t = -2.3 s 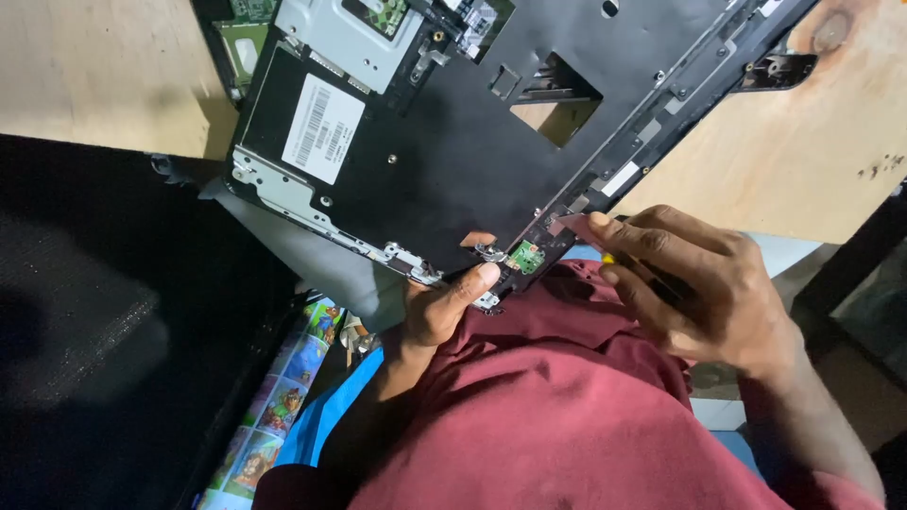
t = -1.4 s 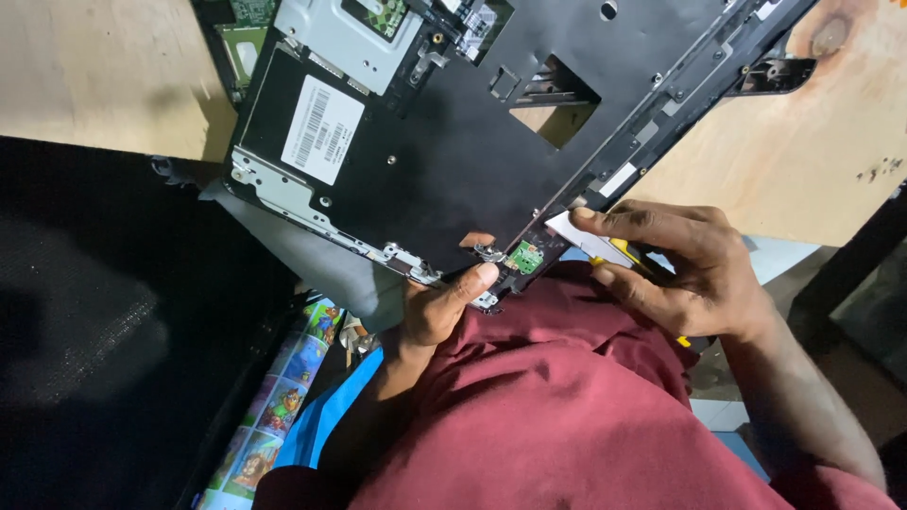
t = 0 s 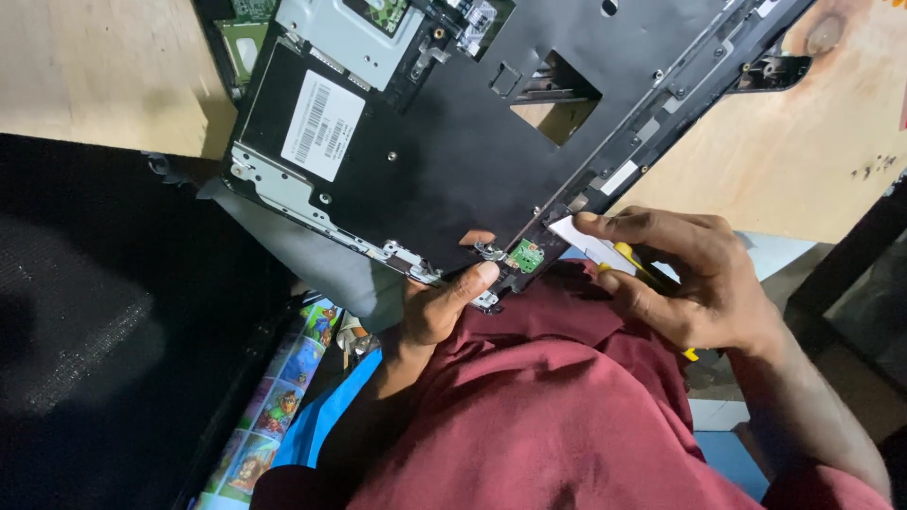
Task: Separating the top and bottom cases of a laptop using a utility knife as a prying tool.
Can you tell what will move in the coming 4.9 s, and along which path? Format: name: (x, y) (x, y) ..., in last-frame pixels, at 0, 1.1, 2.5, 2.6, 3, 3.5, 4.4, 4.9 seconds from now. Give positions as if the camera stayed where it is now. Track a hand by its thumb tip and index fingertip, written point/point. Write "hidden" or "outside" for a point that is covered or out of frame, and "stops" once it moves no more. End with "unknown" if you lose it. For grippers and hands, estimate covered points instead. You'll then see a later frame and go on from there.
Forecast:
yellow and black utility knife: (631, 262) (581, 267) (564, 265) (546, 267) (560, 323) (561, 296) (549, 284) (582, 293)
left hand: (485, 273)/(487, 244) (489, 277)/(491, 244) (478, 273)/(479, 237) (474, 274)/(475, 239) (475, 271)/(476, 242) (468, 279)/(466, 239) (474, 265)/(475, 266) (472, 277)/(473, 253)
right hand: (612, 279)/(593, 242) (549, 244)/(559, 225) (533, 242)/(542, 225) (511, 243)/(534, 223) (539, 308)/(531, 294) (528, 254)/(525, 221) (524, 263)/(529, 247) (533, 255)/(536, 236)

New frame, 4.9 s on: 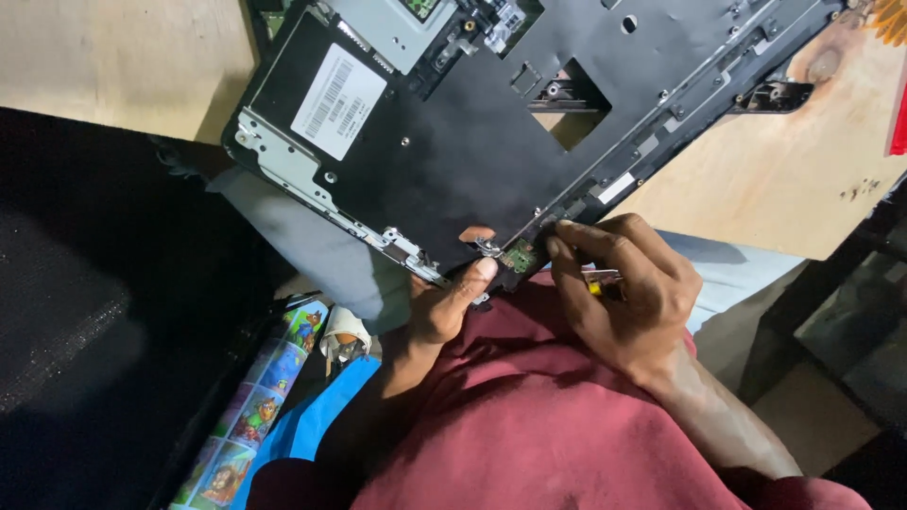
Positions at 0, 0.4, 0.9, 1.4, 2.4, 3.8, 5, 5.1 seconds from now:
yellow and black utility knife: (601, 286) (575, 281) (562, 279) (581, 292) (596, 301) (603, 283) (609, 280) (612, 279)
left hand: (484, 273)/(487, 249) (477, 275)/(474, 240) (479, 268)/(480, 244) (464, 276)/(475, 250) (484, 276)/(480, 250) (492, 281)/(482, 241) stops
right hand: (554, 248)/(559, 229) (542, 257)/(544, 234) (540, 263)/(550, 236) (541, 249)/(540, 251) (551, 310)/(569, 285) (568, 258)/(569, 238) (557, 257)/(565, 253) (564, 256)/(569, 252)

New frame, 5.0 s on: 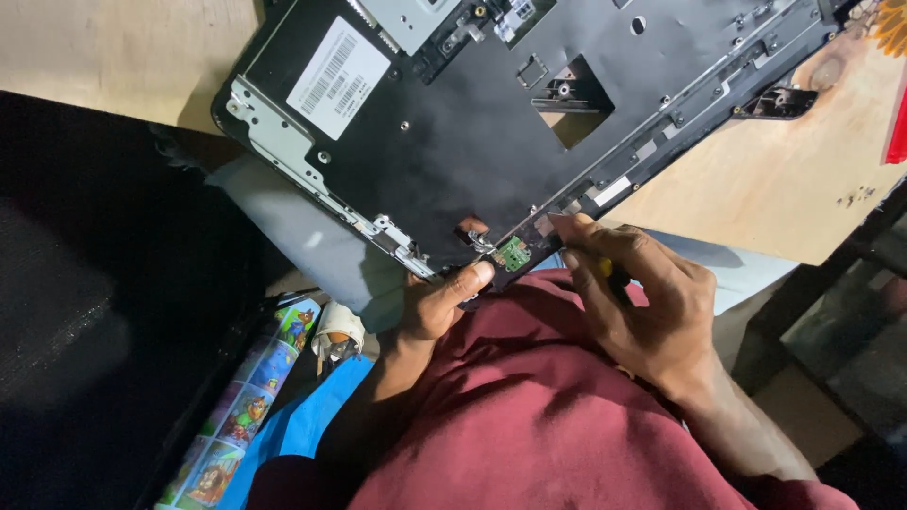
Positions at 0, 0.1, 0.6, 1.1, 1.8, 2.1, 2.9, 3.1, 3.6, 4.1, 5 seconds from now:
yellow and black utility knife: (609, 271) (612, 270) (629, 252) (610, 274) (616, 253) (622, 273) (619, 253) (618, 261) (619, 265) (621, 252) (621, 264)
left hand: (494, 274)/(488, 235) (493, 274)/(486, 232) (473, 270)/(475, 234) stops
right hand: (558, 248)/(566, 242) (564, 247)/(569, 243) (576, 255)/(561, 222) (571, 260)/(585, 248) (570, 258)/(572, 232) (576, 259)/(580, 236) (571, 255)/(575, 235) (571, 264)/(567, 234) (574, 256)/(574, 234) (571, 257)/(566, 226) (574, 260)/(576, 238)

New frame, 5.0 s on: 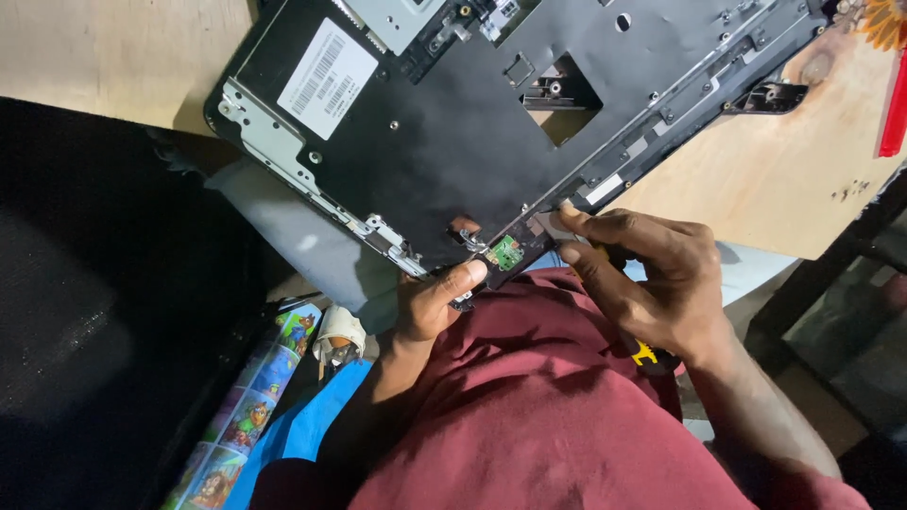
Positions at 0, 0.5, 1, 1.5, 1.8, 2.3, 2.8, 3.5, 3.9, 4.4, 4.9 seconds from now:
yellow and black utility knife: (618, 261) (619, 255) (626, 257) (625, 230) (617, 239) (631, 242) (656, 227) (659, 230) (650, 237) (644, 229) (645, 237)
left hand: (469, 271)/(477, 249) (466, 270)/(469, 229) (468, 271)/(471, 230) (471, 269)/(468, 227) (466, 271)/(472, 245) (470, 268)/(466, 227) (476, 266)/(478, 246) (481, 266)/(481, 261) (471, 268)/(474, 249) (474, 269)/(475, 263) (475, 269)/(479, 270)
right hand: (570, 258)/(572, 235) (564, 257)/(551, 225) (574, 257)/(558, 224) (593, 266)/(550, 224) (590, 242)/(553, 222) (586, 246)/(542, 215) (593, 234)/(555, 223) (598, 227)/(570, 219) (593, 244)/(554, 222) (587, 228)/(560, 216) (584, 233)/(551, 221)

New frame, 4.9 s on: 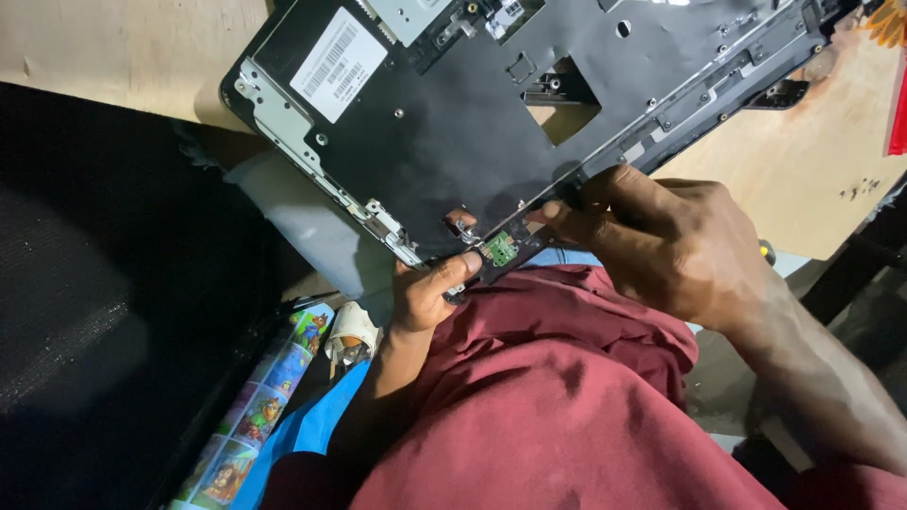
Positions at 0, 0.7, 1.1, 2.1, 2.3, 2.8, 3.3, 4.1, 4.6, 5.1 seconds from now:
yellow and black utility knife: (638, 224) (638, 224) (651, 217) (636, 222) (640, 220) (649, 215) (752, 134) (700, 63) (741, 104) (750, 114)
left hand: (475, 263)/(478, 264) (478, 261)/(479, 255) (466, 263)/(471, 232) (472, 260)/(476, 252) (474, 262)/(476, 241) (468, 262)/(468, 222) (469, 262)/(471, 228) (462, 263)/(470, 227) (461, 265)/(467, 224) (454, 262)/(463, 222)
right hand: (578, 222)/(545, 209) (571, 227)/(552, 213) (584, 219)/(567, 210) (571, 224)/(545, 213) (584, 227)/(543, 217) (573, 216)/(550, 198) (581, 217)/(551, 190) (576, 220)/(549, 217) (561, 227)/(553, 202) (578, 222)/(558, 215)

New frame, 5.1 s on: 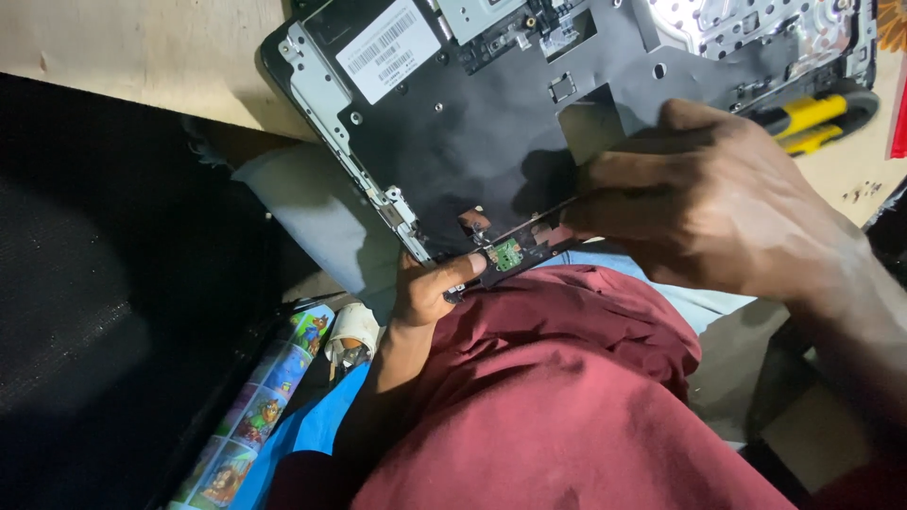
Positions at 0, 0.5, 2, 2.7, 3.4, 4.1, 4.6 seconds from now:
yellow and black utility knife: (765, 130) (720, 330) (601, 262) (602, 262) (596, 258) (657, 267) (636, 283)
left hand: (468, 263)/(478, 224) (519, 315)/(519, 273) (504, 280)/(531, 251) (504, 279)/(532, 241) (505, 277)/(536, 244) (488, 313)/(484, 240) (538, 245)/(571, 223)
right hand: (598, 226)/(579, 219) (574, 319)/(572, 305) (587, 256)/(577, 233) (589, 257)/(582, 230) (580, 250)/(577, 239) (627, 259)/(639, 225) (624, 266)/(624, 230)

